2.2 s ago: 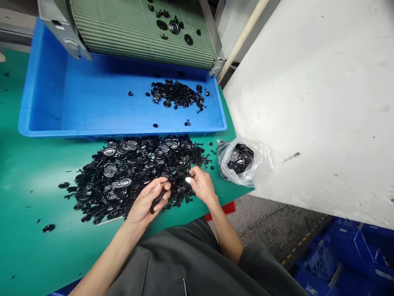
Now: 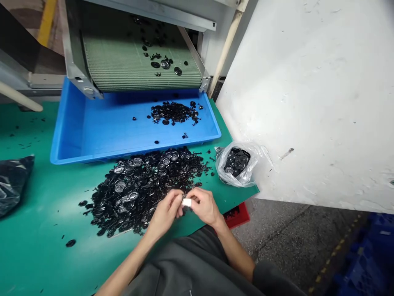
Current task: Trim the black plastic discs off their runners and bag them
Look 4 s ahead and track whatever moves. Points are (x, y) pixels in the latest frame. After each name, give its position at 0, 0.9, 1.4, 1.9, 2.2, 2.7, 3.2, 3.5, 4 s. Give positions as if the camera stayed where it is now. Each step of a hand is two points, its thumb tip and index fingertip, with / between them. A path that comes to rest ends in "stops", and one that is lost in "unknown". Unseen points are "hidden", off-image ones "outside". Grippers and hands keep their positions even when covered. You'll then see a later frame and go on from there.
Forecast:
black plastic disc: (184, 200) (173, 207) hidden hidden hidden hidden hidden hidden hidden
black plastic disc: hidden hidden (168, 207) (168, 207) (168, 207) (173, 199) (175, 208) (176, 208) (169, 201)
left hand: (183, 195)/(185, 198) (174, 200)/(178, 202) (166, 198)/(171, 195) (166, 201)/(171, 197) (164, 201)/(172, 199) (171, 196)/(174, 199) (173, 205)/(173, 215) (173, 203)/(171, 214) (166, 198)/(173, 198)
right hand: (189, 200)/(184, 200) (177, 211)/(170, 205) (190, 189)/(178, 186) (184, 192)/(175, 189) (187, 189)/(176, 184) (178, 200)/(173, 202) (180, 210)/(173, 209) (178, 203)/(171, 205) (187, 192)/(177, 190)

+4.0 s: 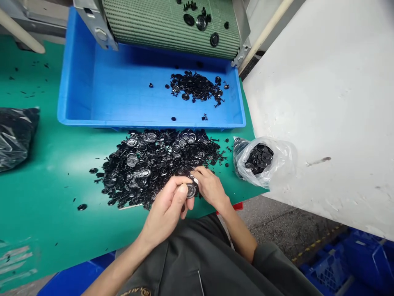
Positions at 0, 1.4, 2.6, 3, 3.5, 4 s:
black plastic disc: hidden (183, 199) (194, 183) (189, 177) (187, 185) hidden
left hand: (187, 187)/(192, 186) (183, 195)/(181, 204) (187, 175)/(191, 180) (179, 172)/(188, 169) (188, 180)/(190, 185) (177, 170)/(173, 181)
right hand: (200, 179)/(189, 174) (187, 199)/(180, 198) (192, 174)/(190, 180) (192, 176)/(194, 177) (192, 184)/(186, 184) (209, 178)/(201, 173)

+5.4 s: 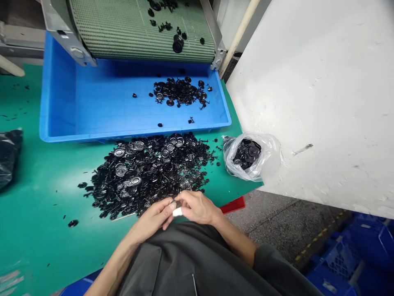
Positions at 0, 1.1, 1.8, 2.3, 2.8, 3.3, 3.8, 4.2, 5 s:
black plastic disc: (175, 204) (165, 195) hidden hidden hidden hidden hidden hidden hidden
black plastic disc: hidden hidden (179, 189) (176, 191) (164, 187) hidden hidden hidden hidden
black plastic disc: hidden hidden hidden hidden hidden hidden hidden (194, 181) (181, 195)
left hand: (177, 205)/(173, 219) (161, 190)/(169, 189) (180, 196)/(181, 200) (178, 192)/(177, 198) (163, 192)/(167, 192) (172, 183)/(172, 178) (182, 178)/(183, 180) (189, 183)/(190, 177) (179, 189)/(177, 195)
right hand: (181, 208)/(175, 206) (191, 184)/(183, 182) (183, 191)/(178, 186) (185, 189)/(174, 189) (199, 182)/(189, 175) (196, 180)/(185, 175) (201, 178)/(194, 179) (196, 178)/(195, 175) (183, 197)/(178, 193)

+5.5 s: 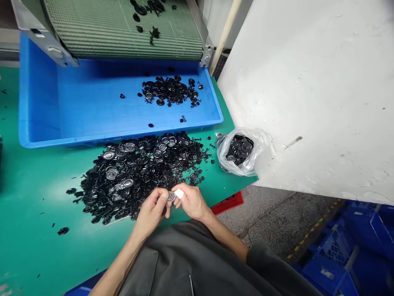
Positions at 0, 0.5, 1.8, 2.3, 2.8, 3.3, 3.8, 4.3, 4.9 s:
black plastic disc: (171, 197) (158, 193) hidden hidden hidden hidden hidden hidden hidden
black plastic disc: hidden hidden (173, 207) (151, 198) hidden hidden hidden hidden hidden
black plastic disc: hidden hidden hidden hidden (180, 182) (167, 186) (167, 206) (150, 202) hidden
left hand: (167, 192)/(168, 201) (155, 185)/(160, 187) (171, 199)/(171, 212) (148, 192)/(154, 189) (165, 190)/(168, 186) (167, 186)/(167, 184) (165, 200)/(167, 205) (148, 196)/(156, 195) (155, 184)/(162, 182)
right hand: (183, 193)/(172, 190) (201, 177)/(192, 175) (176, 200)/(170, 203) (189, 182)/(181, 178) (187, 182)/(178, 177) (184, 184)/(180, 173) (173, 208)/(168, 205) (176, 184)/(166, 181) (175, 180)/(162, 179)

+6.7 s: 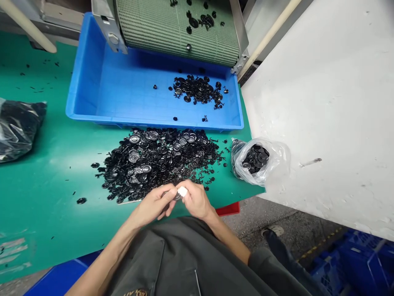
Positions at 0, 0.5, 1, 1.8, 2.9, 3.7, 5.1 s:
black plastic disc: hidden hidden hidden hidden (182, 184) (182, 192) hidden
left hand: (179, 190)/(174, 204) (162, 179)/(166, 179) (172, 177)/(177, 187) (183, 179)/(180, 184) (153, 173)/(157, 176) (181, 187)/(178, 197) (184, 183)/(183, 188)
right hand: (186, 190)/(176, 188) (191, 175)/(184, 168) (196, 173)/(186, 167) (192, 185)/(182, 175) (187, 187)/(179, 181) (188, 192)/(178, 187) (186, 186)/(182, 177)

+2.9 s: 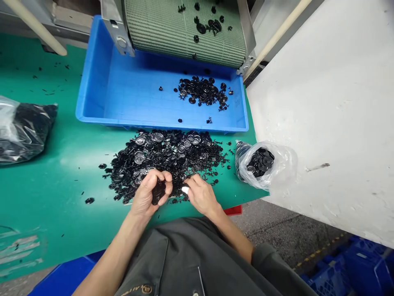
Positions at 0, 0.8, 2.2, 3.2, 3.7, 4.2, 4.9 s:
black plastic disc: (186, 185) (186, 194) hidden hidden hidden hidden hidden
black plastic disc: hidden hidden (190, 185) (183, 198) (163, 190) hidden hidden
left hand: (158, 176)/(162, 178) (185, 189)/(182, 199) (188, 185)/(187, 190) (183, 194)/(183, 204) (166, 184)/(170, 194) (154, 180)/(157, 186) (186, 182)/(186, 183)
right hand: (191, 188)/(183, 182) (192, 194)/(182, 189) (190, 188)/(185, 179) (187, 200)/(177, 195) (197, 184)/(185, 181) (193, 182)/(183, 179) (190, 187)/(186, 180)

